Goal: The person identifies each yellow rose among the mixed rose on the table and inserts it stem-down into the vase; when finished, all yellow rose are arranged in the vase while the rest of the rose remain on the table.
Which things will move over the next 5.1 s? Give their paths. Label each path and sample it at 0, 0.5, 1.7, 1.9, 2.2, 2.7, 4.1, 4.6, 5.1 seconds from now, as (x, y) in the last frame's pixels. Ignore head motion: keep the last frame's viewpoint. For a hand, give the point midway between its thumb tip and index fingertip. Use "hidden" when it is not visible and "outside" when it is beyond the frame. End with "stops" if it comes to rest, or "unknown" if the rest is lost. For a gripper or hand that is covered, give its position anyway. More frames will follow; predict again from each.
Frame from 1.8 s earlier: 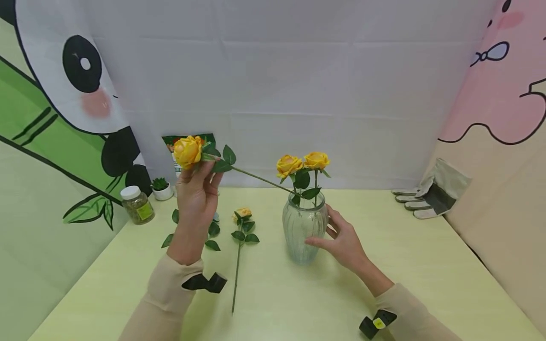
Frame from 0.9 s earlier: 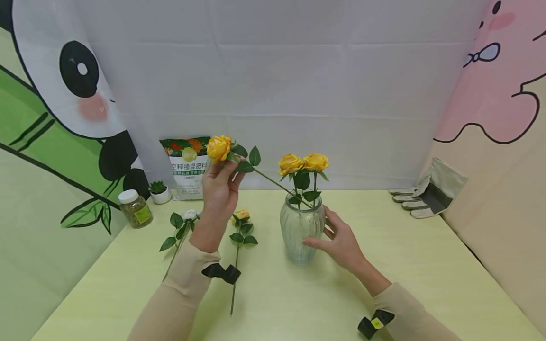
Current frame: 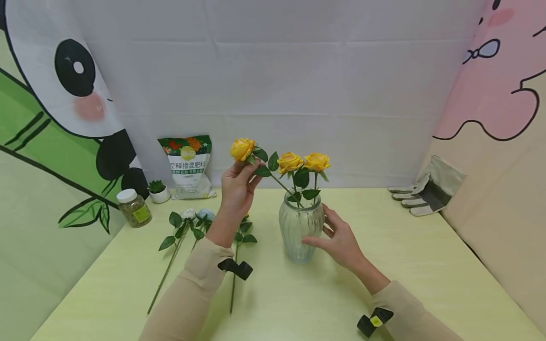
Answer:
yellow rose: (264, 169) (278, 174) (292, 185) stops
left hand: (248, 161) (265, 165) (284, 178) (283, 178) (277, 182) (258, 194) (231, 220) (234, 226) (230, 217)

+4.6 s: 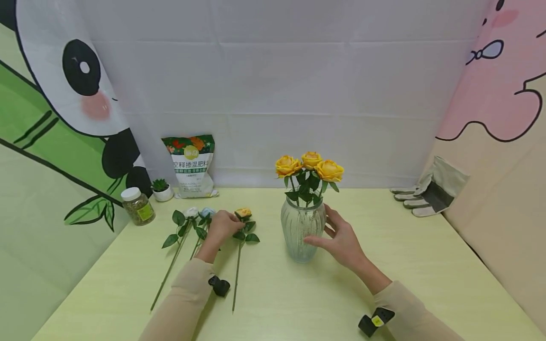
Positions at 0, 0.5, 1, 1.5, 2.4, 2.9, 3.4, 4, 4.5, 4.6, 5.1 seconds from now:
yellow rose: (241, 237) (240, 231) (235, 222) (233, 213) (220, 174) (231, 173) (246, 170) (261, 169) (249, 161) (251, 163) (264, 169)
left hand: (236, 225) (233, 216) (227, 206) (219, 196) (190, 165) (204, 166) (225, 162) (238, 157) (225, 148) (227, 148) (242, 157)

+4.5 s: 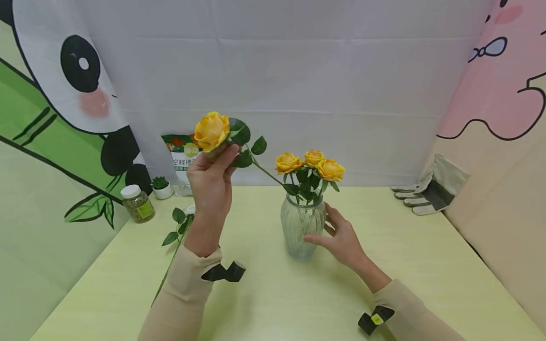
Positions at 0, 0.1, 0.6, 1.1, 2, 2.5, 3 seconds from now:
yellow rose: (251, 159) (252, 160) (266, 167) (269, 167) (286, 173) (295, 182) hidden
left hand: (225, 146) (227, 146) (242, 154) (248, 156) (273, 167) (285, 176) unknown

